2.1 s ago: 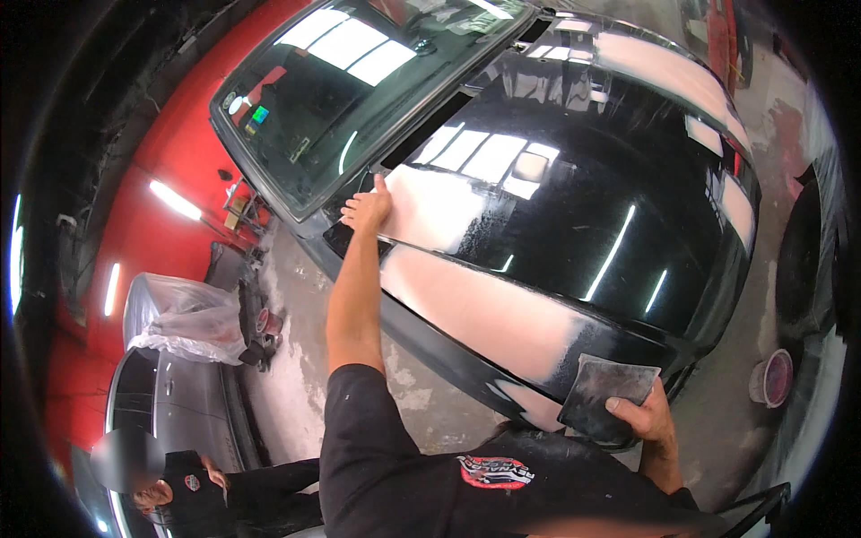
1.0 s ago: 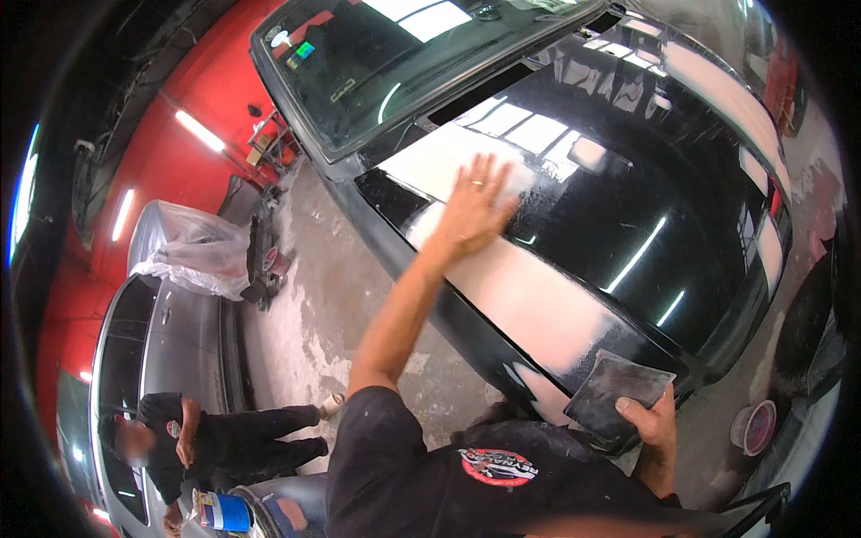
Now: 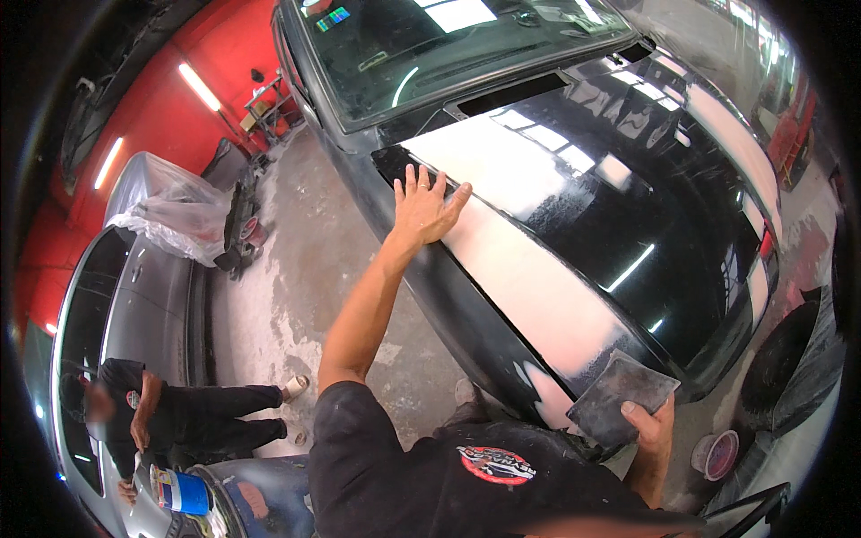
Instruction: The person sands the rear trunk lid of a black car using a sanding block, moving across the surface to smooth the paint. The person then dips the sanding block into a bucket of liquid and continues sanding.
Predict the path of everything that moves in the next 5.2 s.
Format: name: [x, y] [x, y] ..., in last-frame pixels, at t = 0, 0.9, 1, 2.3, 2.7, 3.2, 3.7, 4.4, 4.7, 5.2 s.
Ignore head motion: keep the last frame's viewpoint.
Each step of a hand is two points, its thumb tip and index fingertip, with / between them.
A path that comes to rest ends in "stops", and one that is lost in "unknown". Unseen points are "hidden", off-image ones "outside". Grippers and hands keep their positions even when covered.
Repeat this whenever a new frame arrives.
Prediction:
grey metal putty spreader plate: [622, 399] [473, 336] [431, 323] [424, 282] [425, 283] [391, 271] [351, 233] [344, 217] [350, 202] [284, 230]
grey metal putty spreader plate: [622, 399] [526, 335] [550, 275] [459, 158] [466, 156] [416, 108] [443, 181] [434, 213] [410, 134] [367, 246]
left hand: [468, 190]/[442, 174] [458, 341]/[471, 337] [419, 325]/[432, 323] [412, 275]/[426, 276] [414, 275]/[427, 278] [380, 255]/[398, 249] [333, 217]/[346, 203] [335, 212]/[343, 195] [342, 210]/[351, 196] [269, 228]/[263, 215]
right hand: [627, 406]/[625, 380] [523, 347]/[531, 312] [537, 288]/[547, 250] [460, 155]/[459, 132] [467, 153]/[467, 131] [429, 120]/[422, 101] [459, 202]/[422, 187] [442, 199]/[427, 169] [416, 129]/[411, 119] [367, 252]/[375, 245]

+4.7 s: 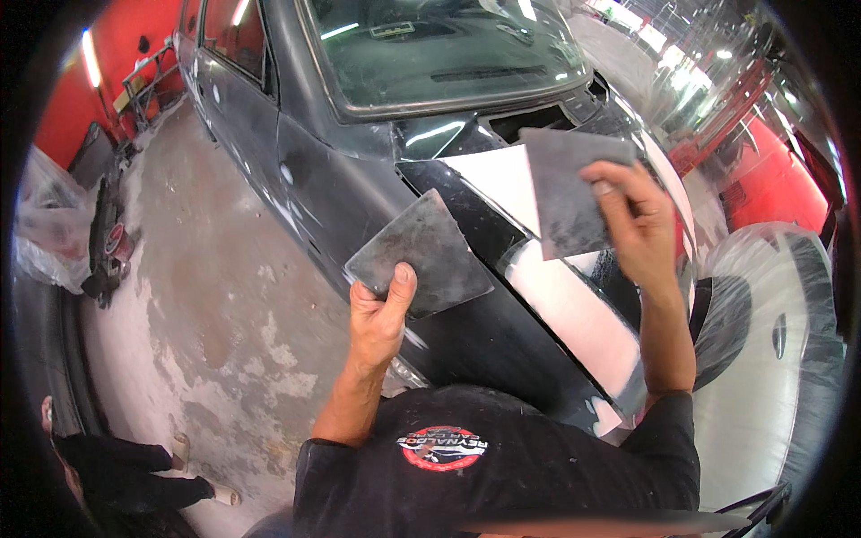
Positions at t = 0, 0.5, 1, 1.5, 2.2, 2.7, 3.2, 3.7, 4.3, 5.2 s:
grey metal putty spreader plate: [421, 256] [295, 310] [361, 371] [396, 399] [518, 481] [485, 459] [522, 477] [494, 502] [502, 441] [456, 490]
grey metal putty spreader plate: [576, 191] [465, 326] [461, 407] [517, 460] [551, 449] [520, 423] [564, 450] [504, 502] [530, 448] [493, 526]
left hand: [408, 269]/[417, 245] [270, 311]/[229, 276] [343, 412]/[338, 402] [397, 402]/[400, 388] [524, 476]/[529, 464] [487, 451]/[489, 441] [521, 465]/[523, 459] [477, 507]/[481, 497] [490, 445]/[497, 436] [466, 486]/[483, 488]
right hand: [594, 192]/[584, 173] [475, 337]/[475, 323] [479, 409]/[474, 388] [534, 470]/[534, 455] [529, 483]/[532, 464] outside/[483, 525] [500, 489]/[530, 470] [560, 488]/[561, 481] [559, 517]/[554, 519] outside

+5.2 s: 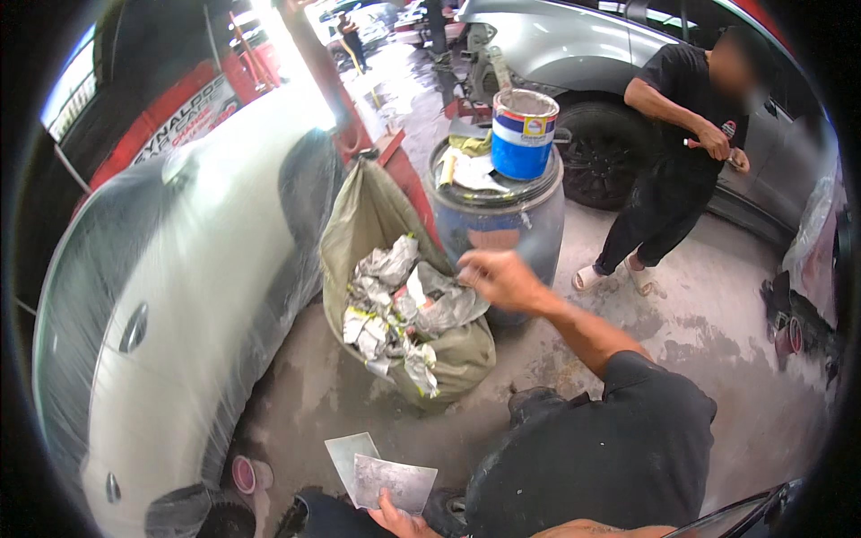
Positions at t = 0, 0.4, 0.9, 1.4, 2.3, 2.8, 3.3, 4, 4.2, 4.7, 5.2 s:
grey metal putty spreader plate: [394, 486] [415, 357] [445, 243] [451, 234] [453, 149] [467, 148] [471, 140] [469, 131] [473, 133] [491, 137] [489, 149]
grey metal putty spreader plate: [351, 457] [381, 330] [425, 217] [430, 207] [428, 125] [444, 125] [446, 118] [443, 108] [447, 109] [465, 109] [472, 115]
long flat metal mixing stick: [500, 71] [500, 71] [531, 63] [524, 87] [574, 64] [571, 59] [570, 67] [578, 53] [578, 32] [545, 29] [542, 81]
left hand: [388, 498]/[373, 488] [399, 358]/[387, 355] [435, 243]/[427, 240] [438, 234]/[430, 232] [428, 147]/[428, 144] [442, 144]/[443, 139] [447, 137]/[449, 134] [445, 127]/[449, 124] [448, 128]/[451, 125] [462, 128]/[465, 125] [456, 141]/[464, 133]
right hand: [458, 295]/[454, 281] [511, 71]/[521, 73] [516, 57]/[527, 70] [512, 82]/[519, 96] [597, 30]/[591, 40] [593, 29]/[586, 39] [589, 33]/[582, 44] [614, 28]/[605, 33] [626, 15]/[617, 16] [606, 1]/[595, 2] [586, 43]/[570, 51]

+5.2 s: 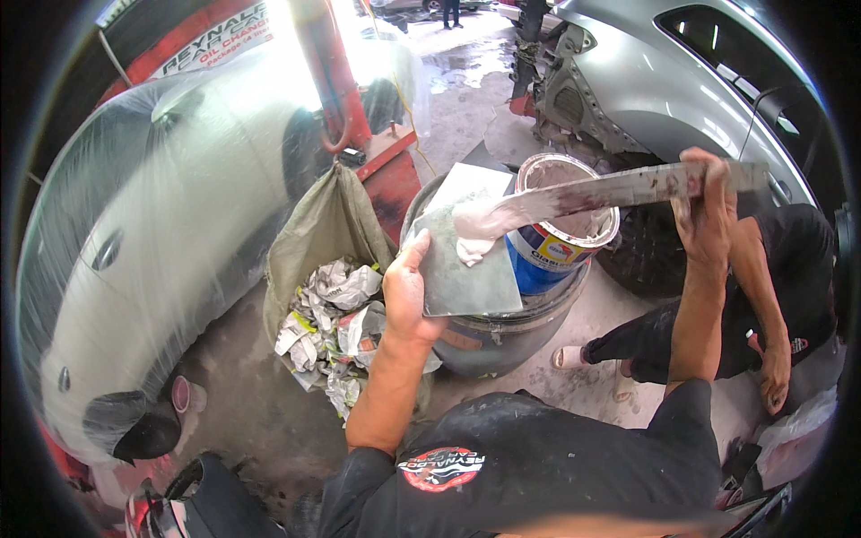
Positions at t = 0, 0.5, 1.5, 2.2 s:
grey metal putty spreader plate: [467, 262] [441, 261] [464, 267] [414, 321]
grey metal putty spreader plate: [470, 192] [421, 211] [449, 212] [404, 256]
long flat metal mixing stick: [609, 191] [598, 222] [707, 126] [515, 141]
left hand: [420, 233]/[445, 217] [398, 244]/[415, 226] [423, 252]/[438, 236] [370, 309]/[391, 291]
right hand: [722, 168]/[686, 162] [684, 225]/[681, 214] [803, 177]/[795, 177] [672, 151]/[653, 139]

